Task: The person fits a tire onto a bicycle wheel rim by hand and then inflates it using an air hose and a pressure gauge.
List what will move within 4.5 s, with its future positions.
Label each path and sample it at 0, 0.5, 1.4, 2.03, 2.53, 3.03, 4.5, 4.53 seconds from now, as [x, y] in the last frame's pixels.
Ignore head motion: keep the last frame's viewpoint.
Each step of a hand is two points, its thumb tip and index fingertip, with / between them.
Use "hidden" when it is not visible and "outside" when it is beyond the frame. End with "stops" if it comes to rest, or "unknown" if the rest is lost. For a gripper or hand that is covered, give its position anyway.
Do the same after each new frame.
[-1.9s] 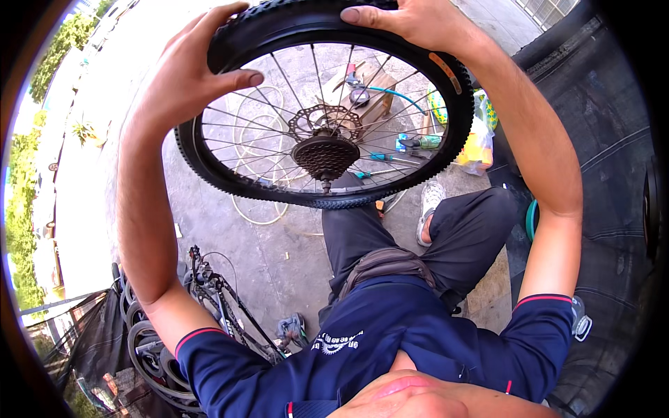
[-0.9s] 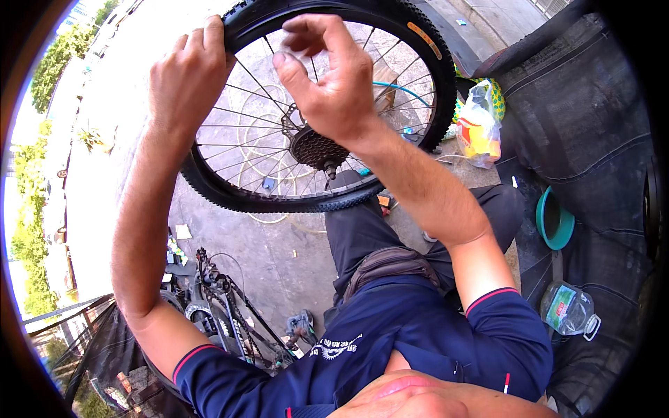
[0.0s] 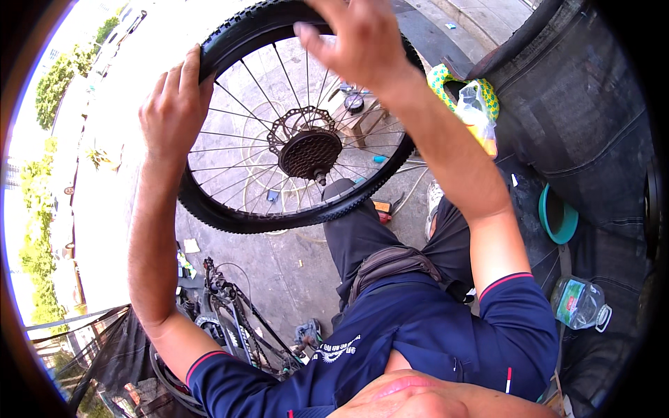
left hand: [203, 73]/[197, 46] [206, 71]/[195, 74] [209, 105]/[188, 77] [190, 111]/[187, 61] [195, 85]/[207, 45] [212, 61]/[210, 43] [200, 90]/[198, 86] [206, 91]/[200, 79]
right hand: [302, 30]/outside [260, 48]/[254, 18] [250, 67]/[249, 33] [222, 75]/[225, 29] [225, 60]/[224, 19] [234, 48]/[235, 21] [223, 78]/[233, 52] [225, 75]/[234, 50]

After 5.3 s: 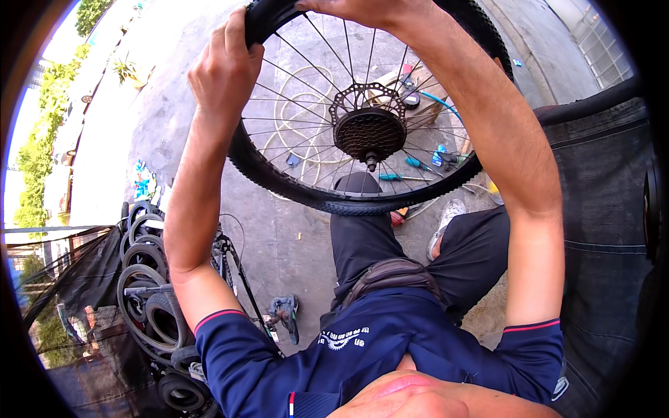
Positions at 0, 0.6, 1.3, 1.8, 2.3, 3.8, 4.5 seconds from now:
bicycle wheel with black knobby tire: [366, 104] [366, 107] [371, 110] [365, 107] [370, 106] [327, 75] [332, 63]
left hand: [252, 41]/[243, 8] [257, 23]/[244, 10] [269, 27]/[266, 18] [263, 22]/outside [274, 16]/[268, 2] [239, 85]/[215, 47] [223, 52]/[203, 39]
right hand: [308, 3]/outside [304, 5]/outside [308, 2]/outside outside outside [249, 68]/[241, 54] [245, 96]/[206, 62]

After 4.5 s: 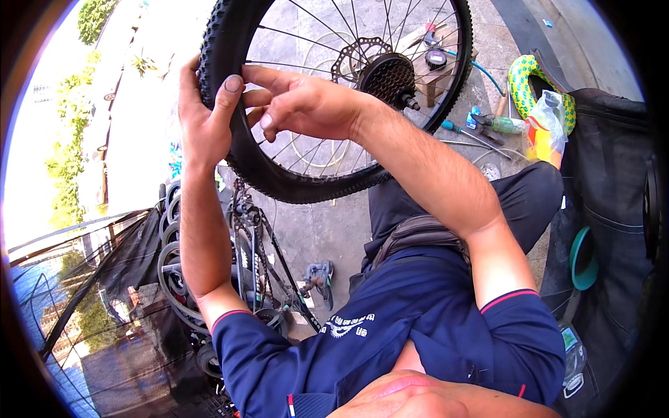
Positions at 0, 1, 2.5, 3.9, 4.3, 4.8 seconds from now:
bicycle wheel with black knobby tire: [350, 68] [348, 87] [374, 89] [350, 90] [318, 102] [316, 136]
left hand: [237, 73]/[214, 55] [240, 58]/[239, 62] [252, 73]/[226, 37] [252, 93]/[224, 83] [224, 135]/[212, 124] [213, 127]/[228, 129]
right hand: [267, 116]/[222, 82] [281, 207]/[276, 154] [268, 36]/[262, 17] [355, 105]/[363, 87] [407, 179]/[421, 153] [395, 164]/[397, 149]

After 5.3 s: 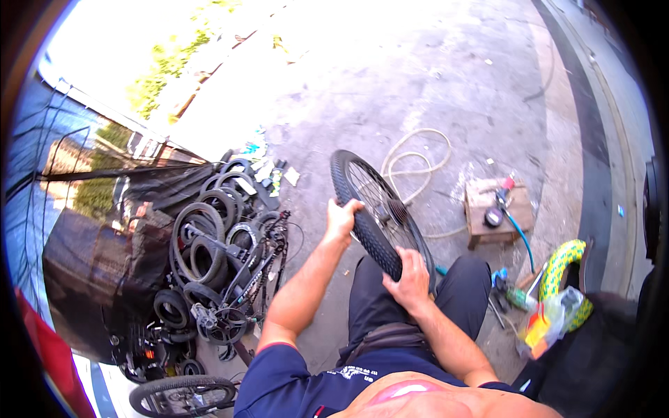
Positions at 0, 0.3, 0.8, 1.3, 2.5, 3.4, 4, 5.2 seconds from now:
bicycle wheel with black knobby tire: [383, 219] [372, 233] [392, 216] [391, 224] [376, 213] [380, 217] stops
left hand: [357, 204]/[347, 200] [333, 213]/[338, 216] [364, 240]/[348, 205] [377, 257]/[377, 238] [376, 218]/[374, 208] [366, 245]/[369, 233] [344, 253]/[345, 239] [346, 247]/[343, 238]
right hand: [385, 276]/[398, 247] [377, 271]/[375, 243] [406, 222]/[405, 209] [416, 243]/[414, 235] [405, 209]/[400, 200] [396, 238]/[392, 230] [404, 243]/[398, 232] [404, 252]/[397, 239]

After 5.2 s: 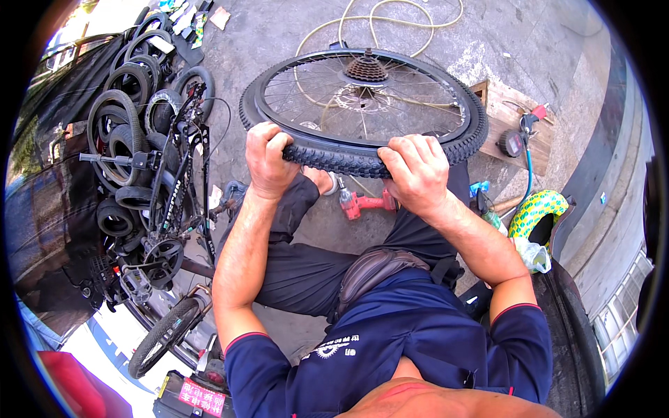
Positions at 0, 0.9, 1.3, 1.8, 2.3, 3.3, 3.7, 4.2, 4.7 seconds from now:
bicycle wheel with black knobby tire: [363, 108] [318, 111] [298, 112] [349, 127] [346, 115] [351, 114] [357, 125] [368, 122] [354, 150]
tire inflator with pressure gauge, red grip and blue tube: [520, 133] [520, 133] [520, 133] [520, 133] [520, 133] [520, 133] [520, 133] [517, 128] [414, 86]
left hand: [295, 142]/[289, 135] [222, 110]/[259, 105] [271, 144]/[275, 123] [298, 162]/[302, 137] [277, 109]/[267, 108] [294, 121]/[261, 92] [283, 138]/[290, 115] [299, 105]/[302, 114] [282, 178]/[239, 92]
right hand: [391, 170]/[386, 153] [289, 169]/[289, 131] [328, 153]/[334, 111] [317, 93]/[311, 96] [309, 97]/[304, 88] [299, 96]/[294, 86] [315, 135]/[317, 111] [522, 174]/[535, 166] [446, 177]/[435, 142]

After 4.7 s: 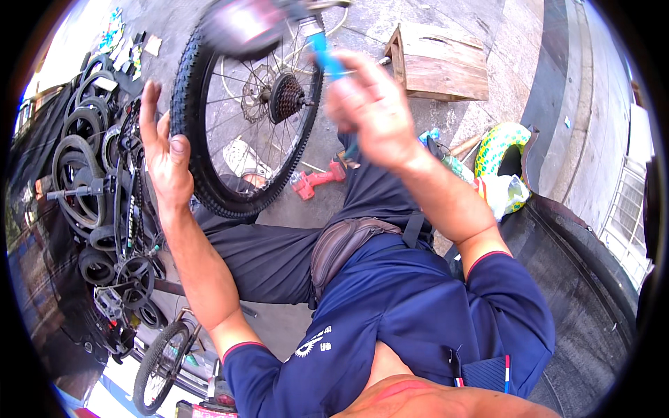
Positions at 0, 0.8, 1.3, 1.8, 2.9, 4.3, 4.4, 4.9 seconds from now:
bicycle wheel with black knobby tire: [251, 102] [235, 104] [223, 119] [232, 112] [239, 106] [274, 122] stops
tire inflator with pressure gauge, red grip and blue tube: [277, 23] [143, 146] [137, 149] [140, 123] [173, 127] [372, 175] [379, 202] [377, 207]
long pale yellow air hose: [298, 42] [316, 45] [282, 66] [302, 24] [286, 2] [225, 75] stops
left hand: [181, 134]/[151, 86] [174, 171]/[158, 143] [104, 202]/[140, 154] [109, 156]/[146, 132] [143, 155]/[179, 123] [291, 286]/[252, 264] [288, 291]/[251, 265] [319, 303]/[302, 294]
right hand: [332, 86]/[317, 63] [378, 68]/[378, 62] [348, 53]/[345, 50] [356, 7]/[351, 8] [296, 92]/[272, 65] [375, 143]/[367, 122] [375, 148]/[365, 128] [392, 167]/[381, 154]

